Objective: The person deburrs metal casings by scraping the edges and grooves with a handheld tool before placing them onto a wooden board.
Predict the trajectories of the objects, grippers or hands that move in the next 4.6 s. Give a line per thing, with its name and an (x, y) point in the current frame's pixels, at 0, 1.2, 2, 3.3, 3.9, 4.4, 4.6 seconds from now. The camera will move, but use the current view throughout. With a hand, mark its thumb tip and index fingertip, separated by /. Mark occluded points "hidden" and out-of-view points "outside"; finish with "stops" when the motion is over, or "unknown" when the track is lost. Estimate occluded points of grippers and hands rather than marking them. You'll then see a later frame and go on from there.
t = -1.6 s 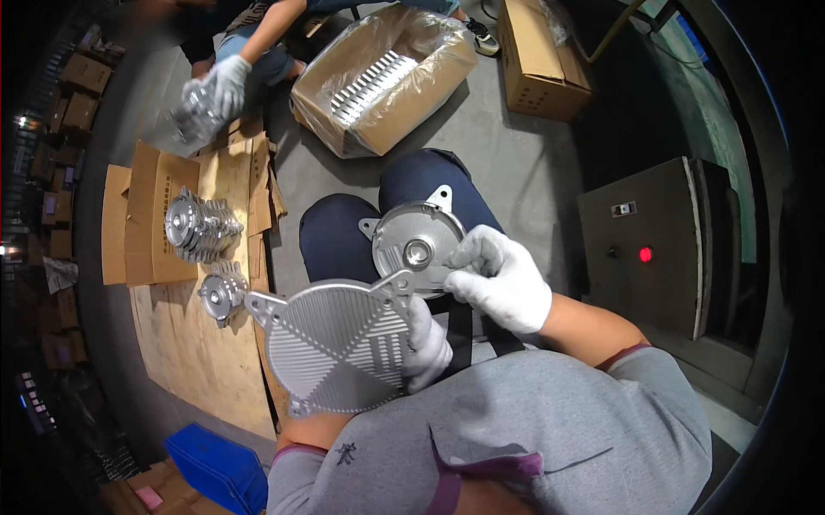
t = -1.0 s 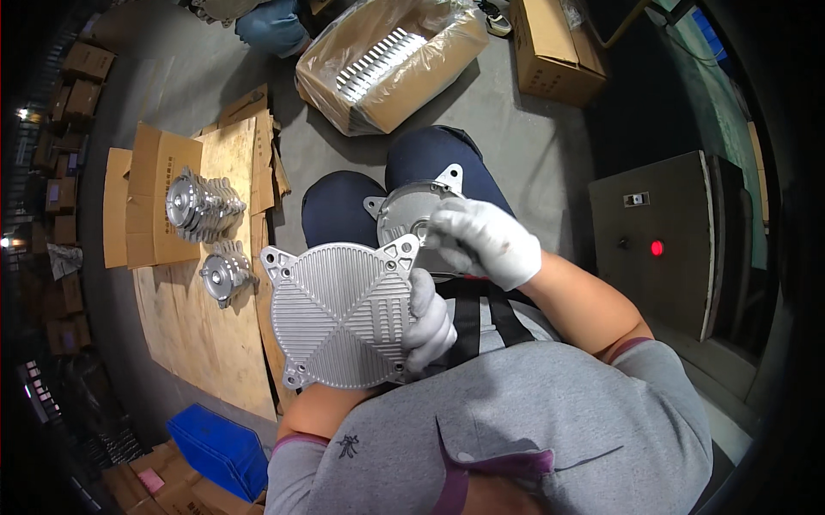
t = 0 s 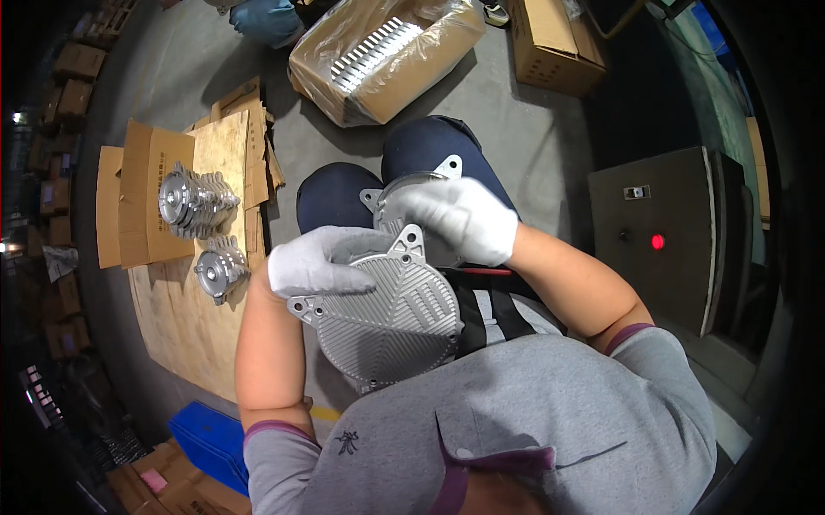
round ribbed metal casing: (385, 317) (389, 333) (396, 335) stops
flat metal hand file: (393, 214) (403, 239) (424, 260) (396, 238) (391, 249) (396, 248) (383, 203)
left hand: (368, 286)/(392, 244) (389, 307)/(364, 270) (407, 310)/(378, 282) (402, 308)/(381, 275) (411, 311)/(376, 281) stops
right hand: (407, 220)/(395, 213) (459, 275)/(424, 244) (478, 285)/(438, 266) (440, 268)/(400, 234) (441, 282)/(409, 255) (441, 276)/(409, 252) (415, 228)/(385, 203)

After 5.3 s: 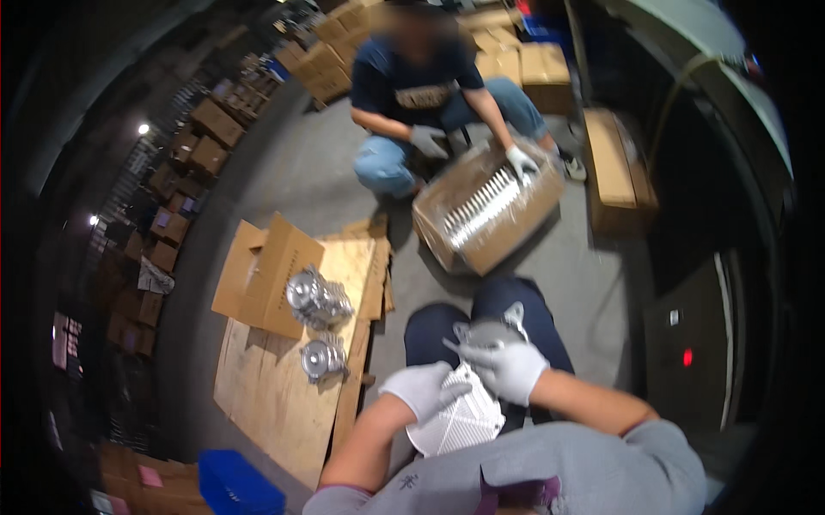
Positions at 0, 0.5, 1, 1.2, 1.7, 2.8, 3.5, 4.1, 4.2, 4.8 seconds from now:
round ribbed metal casing: (455, 417) (461, 401) (461, 401) (463, 401) (466, 405) stops
flat metal hand file: (455, 346) (466, 338) (464, 336) (465, 336) (470, 339) stops
left hand: (470, 387)/(443, 380) (475, 375)/(447, 374) (478, 375)/(452, 374) (480, 375)/(454, 372) (482, 375)/(456, 373) (483, 375)/(456, 374) (484, 381)/(460, 376) (477, 380)/(447, 383) stops
right hand: (475, 367)/(463, 353) (481, 357)/(467, 340) (488, 357)/(472, 339) (488, 355)/(471, 338) (493, 358)/(477, 339) (489, 358)/(472, 337) (488, 359)/(472, 340) (485, 364)/(468, 341) stops

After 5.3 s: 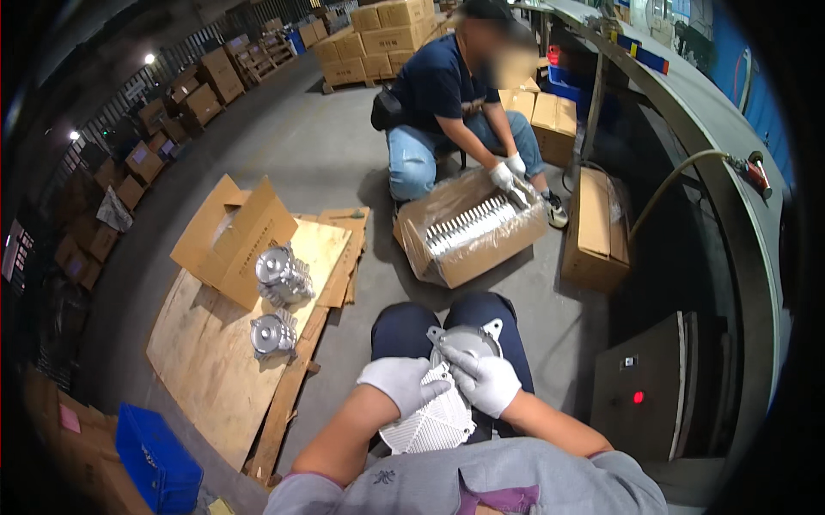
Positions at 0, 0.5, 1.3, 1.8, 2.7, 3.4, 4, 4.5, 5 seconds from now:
flat metal hand file: (440, 344) (446, 364) (460, 371) (449, 355) (455, 355) (470, 369) (464, 384) (443, 388) (439, 383)
left hand: (448, 386)/(417, 382) (450, 384)/(417, 378) (454, 394)/(420, 393) (456, 391)/(424, 391) (458, 399)/(426, 388) (451, 403)/(424, 390) (450, 403)/(422, 390) (447, 418)/(421, 371) (447, 419)/(409, 342)
right hand: (456, 369)/(445, 348) (475, 393)/(448, 369) (483, 396)/(466, 374) (475, 385)/(461, 358) (482, 388)/(464, 362) (496, 394)/(480, 372) (503, 408)/(476, 389) (477, 411)/(453, 389) (476, 406)/(446, 382)

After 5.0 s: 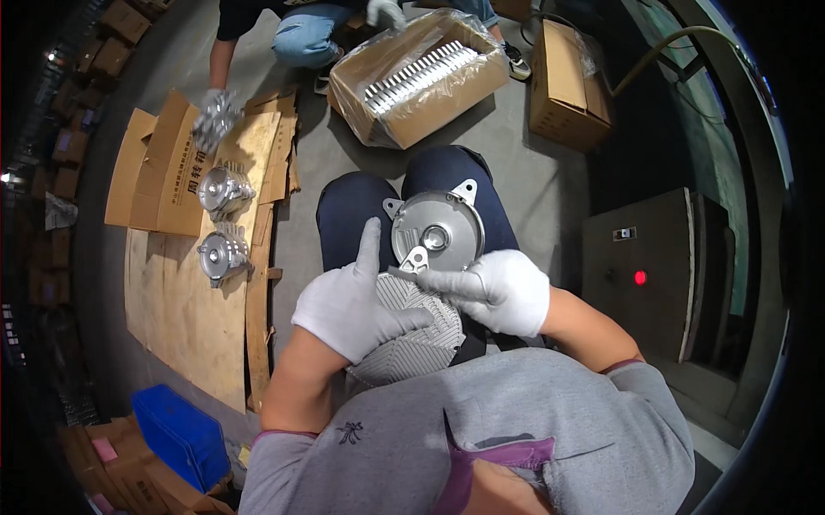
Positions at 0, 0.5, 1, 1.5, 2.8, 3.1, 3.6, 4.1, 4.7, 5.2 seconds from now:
round ribbed metal casing: (405, 328) (376, 323) (358, 260) (417, 271) (410, 280) (411, 304) (358, 272) (345, 255) (326, 260) (338, 267)
flat metal hand file: (409, 276) (451, 216) hidden hidden hidden hidden (428, 287) (411, 281) (423, 289) (417, 273)
left hand: (428, 323)/(362, 227) (378, 304)/(348, 259) (287, 237)/(309, 214) (377, 272)/(378, 242) (316, 220)/(345, 222) (420, 272)/(404, 246) (323, 210)/(331, 223) (301, 196)/(322, 203) (274, 208)/(296, 209) (282, 215)/(305, 212)
right hand: (461, 299)/(417, 275) (478, 245)/(462, 219) (431, 293)/(426, 280) (457, 248)/(437, 234) (440, 265)/(429, 252) (427, 294)/(417, 273) (449, 293)/(447, 286) (436, 290)/(434, 287) (465, 298)/(472, 286) (437, 278)/(444, 275)

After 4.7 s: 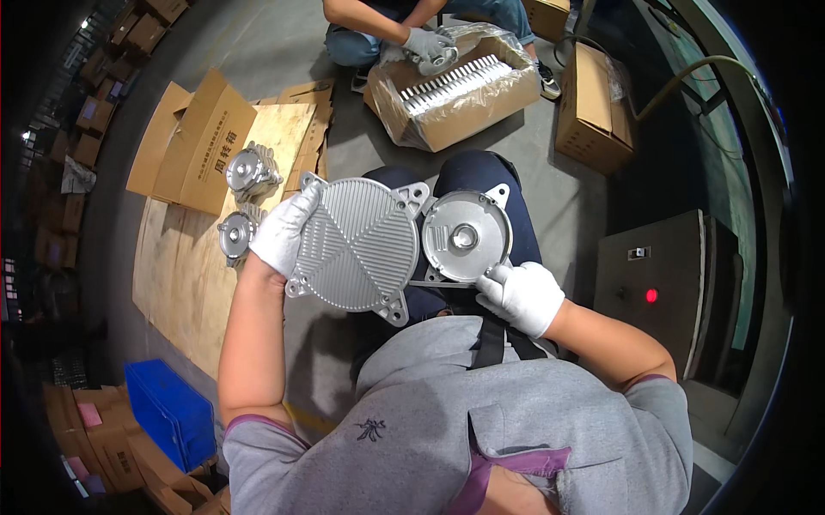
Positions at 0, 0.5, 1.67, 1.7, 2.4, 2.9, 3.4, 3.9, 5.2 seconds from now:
round ribbed metal casing: (355, 245) (365, 253) (416, 297) (416, 295) (410, 290) (417, 290) (412, 297) (420, 303) (424, 300)
flat metal hand file: (445, 285) (441, 268) (455, 228) (455, 227) (438, 208) (457, 243) (458, 247) (428, 220) (431, 210)
left hand: (310, 186)/(330, 191) (317, 194)/(339, 196) (424, 280)/(447, 244) (424, 282)/(449, 244) (419, 271)/(432, 254) (426, 273)/(442, 253) (411, 273)/(429, 258) (429, 282)/(442, 267) (434, 277)/(450, 267)
right hand: (485, 297)/(492, 287) (460, 275)/(467, 274) (479, 243)/(480, 248) (480, 243)/(481, 250) (467, 242)/(473, 245) (482, 251)/(484, 252) (490, 255)/(497, 265) (458, 243)/(467, 251) (467, 239)/(465, 241)

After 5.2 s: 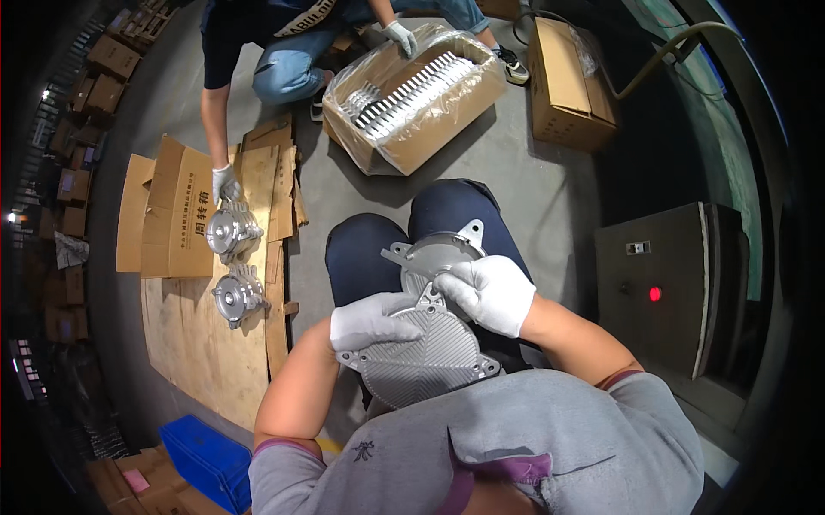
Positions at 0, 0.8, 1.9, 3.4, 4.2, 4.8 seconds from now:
round ribbed metal casing: (418, 357) (416, 362) (410, 364) (434, 325) (423, 351) (423, 363)
flat metal hand file: (410, 265) (468, 288) (416, 237) (423, 258) (443, 304) (456, 303)
left hand: (423, 337)/(440, 315) (410, 347)/(426, 317) (398, 357)/(413, 317) (398, 310)/(406, 285) (420, 340)/(421, 305) (421, 350)/(407, 329)
right hand: (451, 290)/(451, 288) (488, 295)/(492, 303) (443, 255)/(452, 257) (448, 273)/(448, 269) (472, 316)/(483, 318) (481, 321)/(484, 315)

